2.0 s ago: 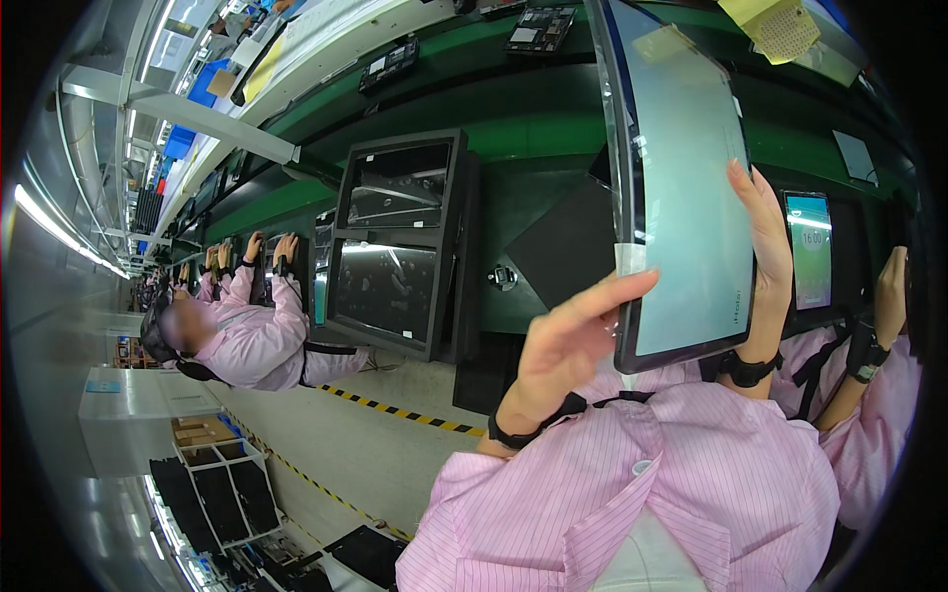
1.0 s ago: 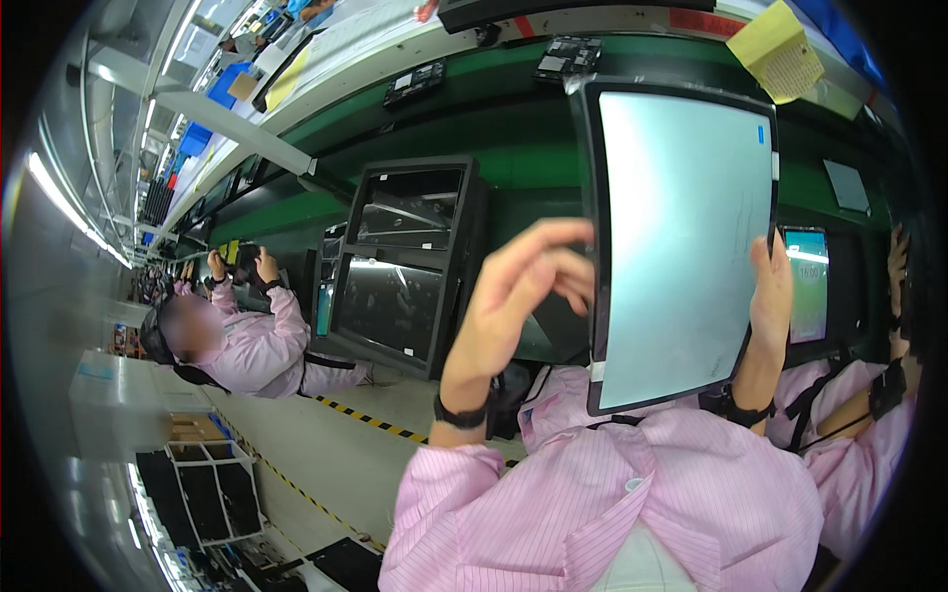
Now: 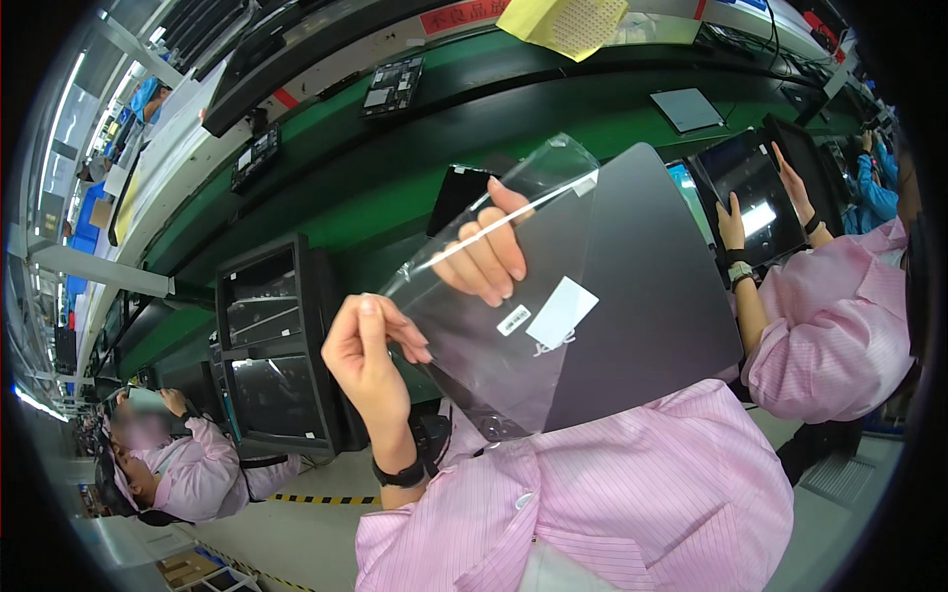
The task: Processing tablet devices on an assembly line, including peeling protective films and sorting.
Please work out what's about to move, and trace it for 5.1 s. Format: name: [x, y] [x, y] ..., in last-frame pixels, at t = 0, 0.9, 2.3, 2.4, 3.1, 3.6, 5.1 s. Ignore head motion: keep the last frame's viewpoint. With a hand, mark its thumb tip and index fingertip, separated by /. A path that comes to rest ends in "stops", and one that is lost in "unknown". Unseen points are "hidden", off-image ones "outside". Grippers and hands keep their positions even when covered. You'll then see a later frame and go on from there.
gray tablet with protective film: [592, 303] [621, 298] [505, 226] [505, 224] [538, 194] [473, 177] [493, 338]
left hand: [365, 295]/[399, 320] [575, 406]/[591, 379] [510, 295]/[461, 169] [511, 295]/[453, 168] [515, 338]/[513, 261] [420, 213]/[339, 131] [292, 135]/[357, 198]
right hand: [494, 169]/[518, 248] [628, 130]/[604, 194] [506, 135]/[483, 164] [506, 130]/[483, 159] [508, 175]/[507, 185] [570, 105]/[547, 137] [556, 153]/[544, 174]

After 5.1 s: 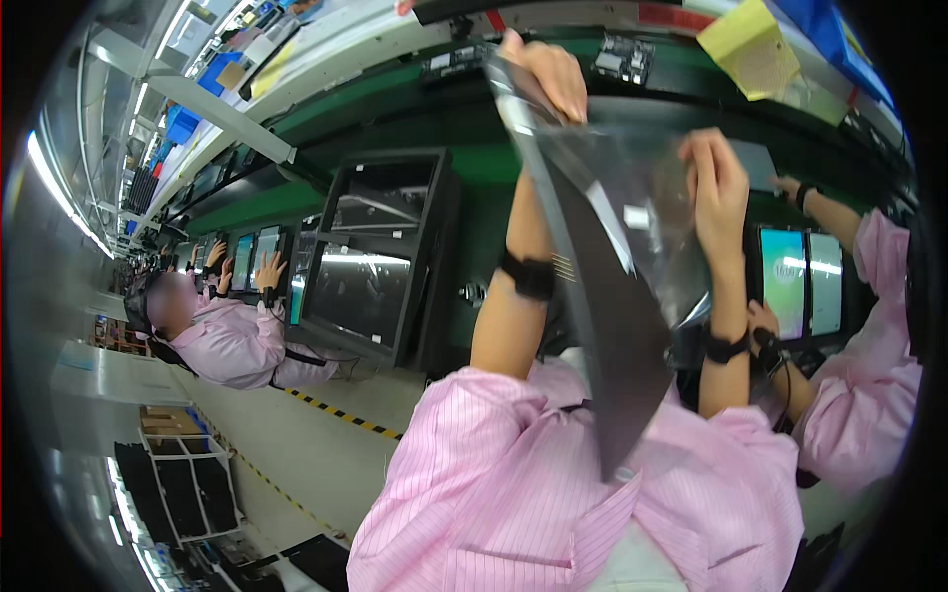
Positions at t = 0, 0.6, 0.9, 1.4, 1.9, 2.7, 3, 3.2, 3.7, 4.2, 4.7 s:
gray tablet with protective film: [595, 281] [546, 244] [552, 235] [577, 223] [577, 213] [611, 252] [555, 270] [547, 267] stops
left hand: [509, 34]/[545, 102] [405, 59]/[459, 101] [399, 90]/[440, 103] [468, 168]/[480, 167] [457, 173]/[473, 167] [535, 328]/[543, 304] [543, 317]/[545, 310] [534, 315]/[532, 317] [467, 296]/[471, 288] [466, 299]/[461, 288] [509, 267]/[508, 258]
right hand: [699, 139]/[685, 154] [694, 289]/[706, 270] [669, 326]/[669, 279] [721, 256]/[698, 227] [719, 243]/[687, 218] [655, 154]/[640, 174] [649, 220]/[642, 235] [650, 221]/[656, 219] [663, 225]/[671, 204] [664, 219]/[683, 187] [672, 237]/[703, 226]

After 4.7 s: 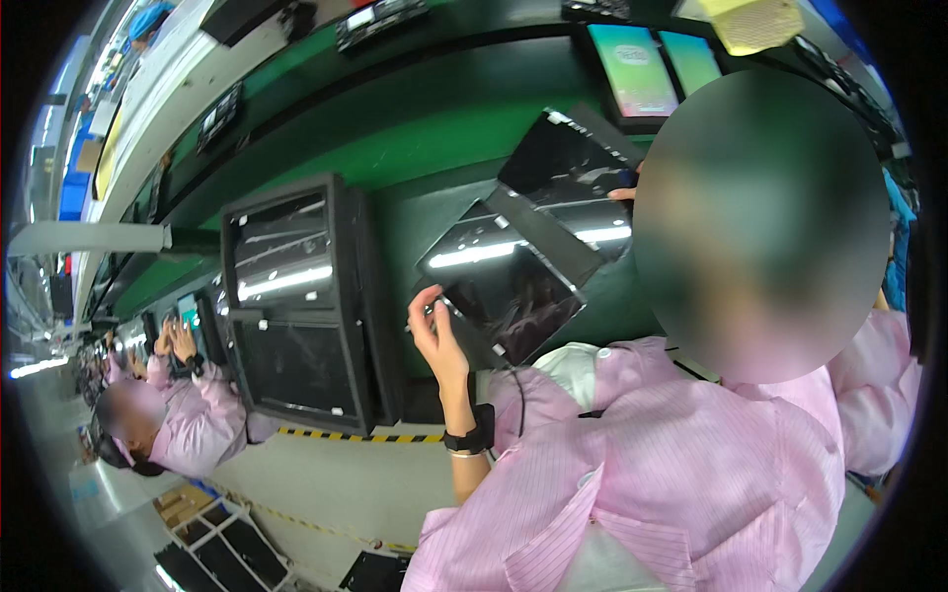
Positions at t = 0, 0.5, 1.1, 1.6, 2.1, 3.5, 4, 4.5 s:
gray tablet with protective film: [501, 281] [501, 281] [501, 281] [501, 281] [501, 281] [473, 282] [498, 310] [498, 310]
gray tablet with protective film: [572, 181] [563, 206] [637, 214] [609, 269] [689, 323] [593, 310] [682, 308] [723, 316]
black foam pad: [544, 234] [544, 234] [544, 234] [544, 234] [544, 234] [541, 271] [558, 281] [558, 281]
left hand: [442, 304]/[437, 291] [517, 229]/[475, 219] [678, 326]/[685, 309] [632, 305]/[610, 278] [437, 364]/[438, 367] [450, 346]/[424, 329] [619, 485]/[596, 428] [700, 380]/[690, 381]
right hand: [613, 200]/[643, 177] [571, 180]/[583, 205] [608, 208]/[609, 246] [620, 179]/[588, 210] [694, 201]/[660, 213] [677, 194]/[643, 209] [685, 204]/[662, 180] [675, 214]/[645, 231]

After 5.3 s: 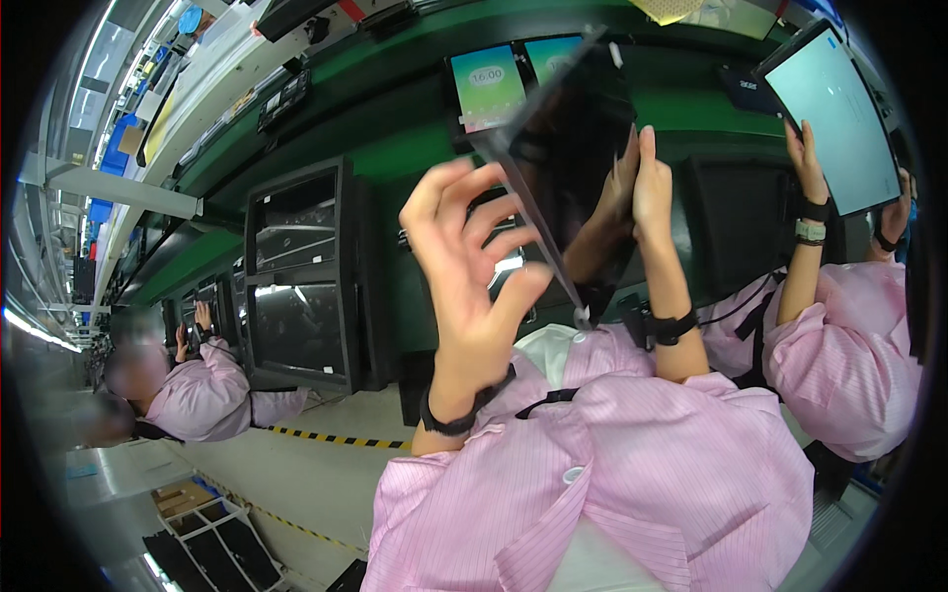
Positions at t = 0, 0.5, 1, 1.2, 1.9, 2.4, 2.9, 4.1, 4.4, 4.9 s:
gray tablet with protective film: [507, 281] [507, 281] [507, 281] [507, 281] [458, 162] [481, 227] [496, 254] [361, 110] [343, 118] [343, 118]
gray tablet with protective film: [570, 175] [564, 220] [608, 224] [603, 233] [618, 191] [628, 218] [626, 230] [469, 93] [449, 95] [449, 95]
black foam pad: [522, 231] [522, 231] [522, 231] [522, 231] [543, 182] [563, 231] [574, 248] [413, 107] [394, 110] [394, 110]
left hand: [536, 256]/[508, 190] [510, 262]/[499, 210] [478, 265]/[465, 246] [452, 284]/[420, 279] [432, 214]/[419, 227] [454, 254]/[445, 270] [412, 248]/[407, 234] [328, 108]/[313, 110] [377, 236]/[378, 227] [399, 238]/[406, 234]
right hand: [645, 133]/[628, 179] [629, 225]/[622, 203] [653, 234]/[649, 227] [637, 244]/[639, 238] [661, 187]/[678, 198] [664, 206]/[683, 215] [663, 220]/[689, 230] [515, 95]/[538, 103] [592, 148]/[592, 153] [667, 266]/[663, 272]

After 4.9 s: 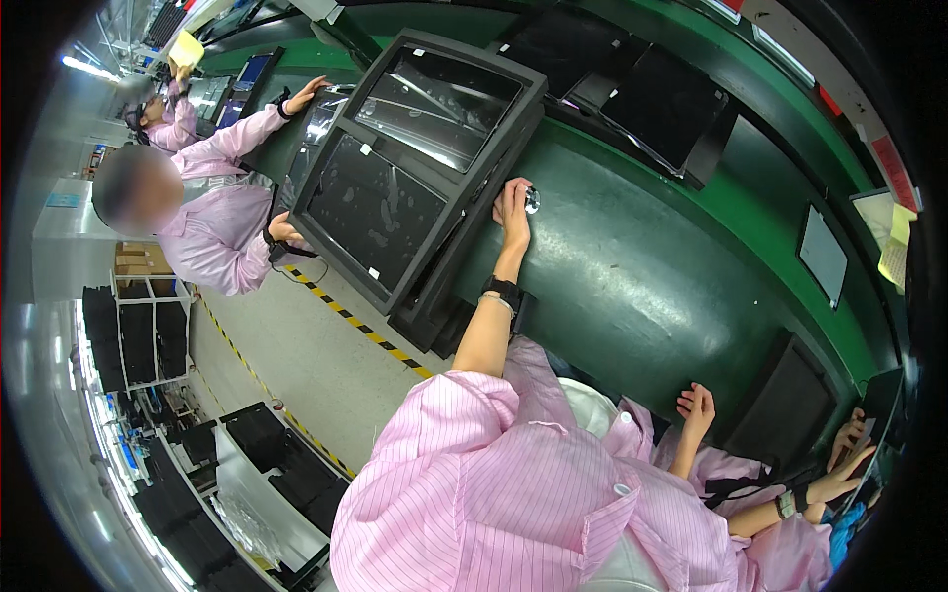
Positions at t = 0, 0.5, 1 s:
left hand: [521, 186]/[528, 187] [531, 292]/[524, 266] [514, 426]/[514, 429]
right hand: [701, 387]/[694, 386] [642, 391]/[639, 392] [473, 341]/[469, 335]

